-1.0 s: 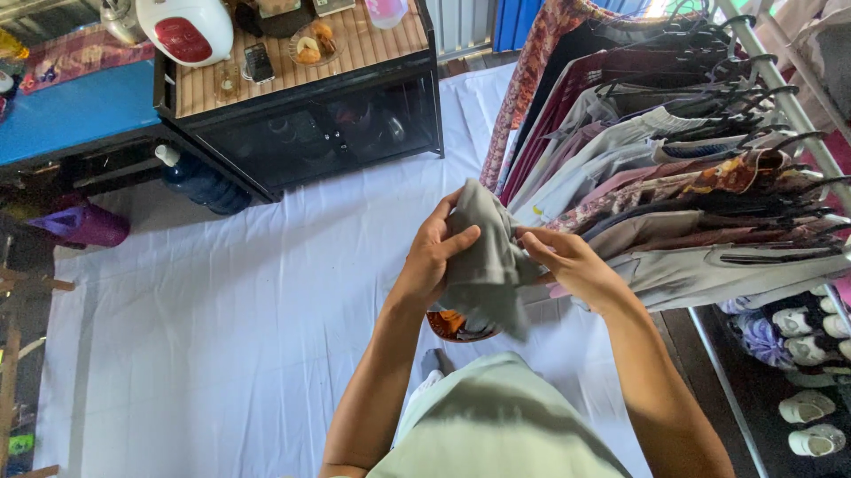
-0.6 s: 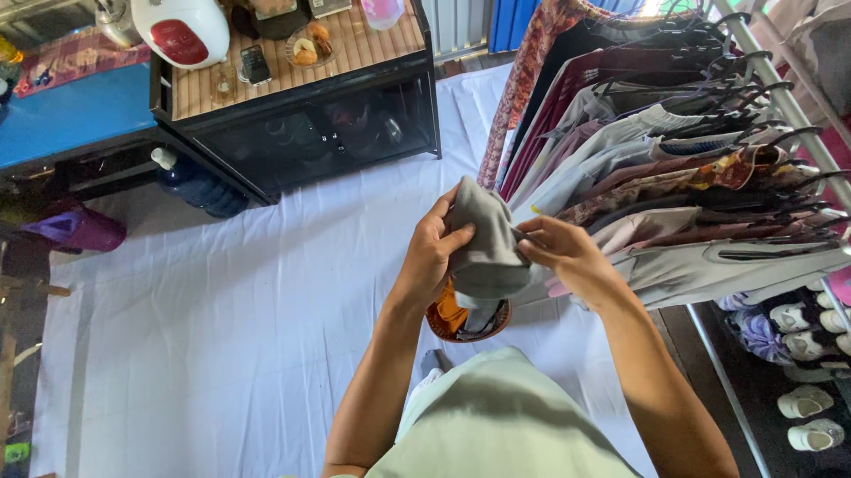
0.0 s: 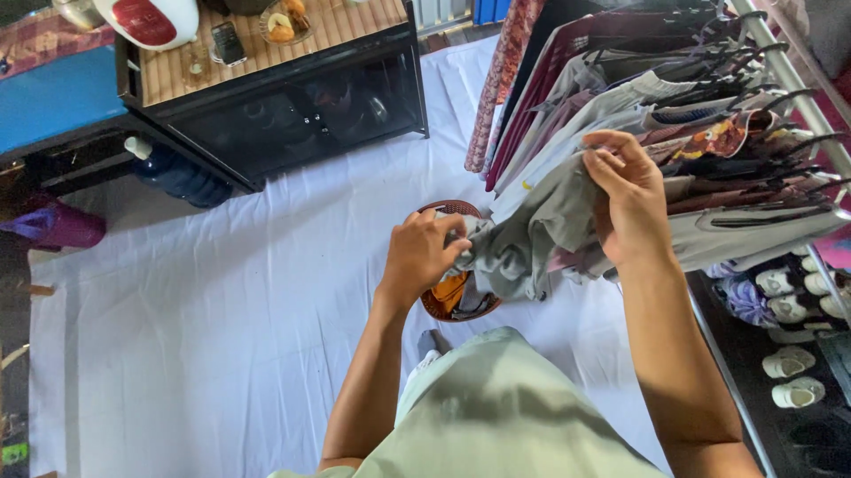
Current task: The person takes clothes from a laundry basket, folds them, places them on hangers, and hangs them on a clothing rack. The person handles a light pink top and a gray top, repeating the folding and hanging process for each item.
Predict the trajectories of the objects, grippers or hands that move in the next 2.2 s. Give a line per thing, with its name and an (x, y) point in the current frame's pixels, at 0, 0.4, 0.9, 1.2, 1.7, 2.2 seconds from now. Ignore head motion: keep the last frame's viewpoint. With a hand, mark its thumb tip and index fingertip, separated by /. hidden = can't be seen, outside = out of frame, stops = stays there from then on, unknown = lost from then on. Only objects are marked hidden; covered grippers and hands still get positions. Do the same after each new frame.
gray top: (532, 232) (539, 244) (554, 255) (564, 260) (446, 276) (461, 263)
left hand: (468, 244)/(458, 239) (517, 254)/(522, 206) (523, 256)/(533, 233) (473, 264)/(479, 261) (468, 232)/(464, 250) (452, 207)/(460, 208)
right hand: (590, 155)/(589, 138) (547, 189)/(539, 172) (575, 212)/(572, 203) (632, 217)/(638, 213) (514, 250)/(528, 232) (471, 286)/(462, 290)

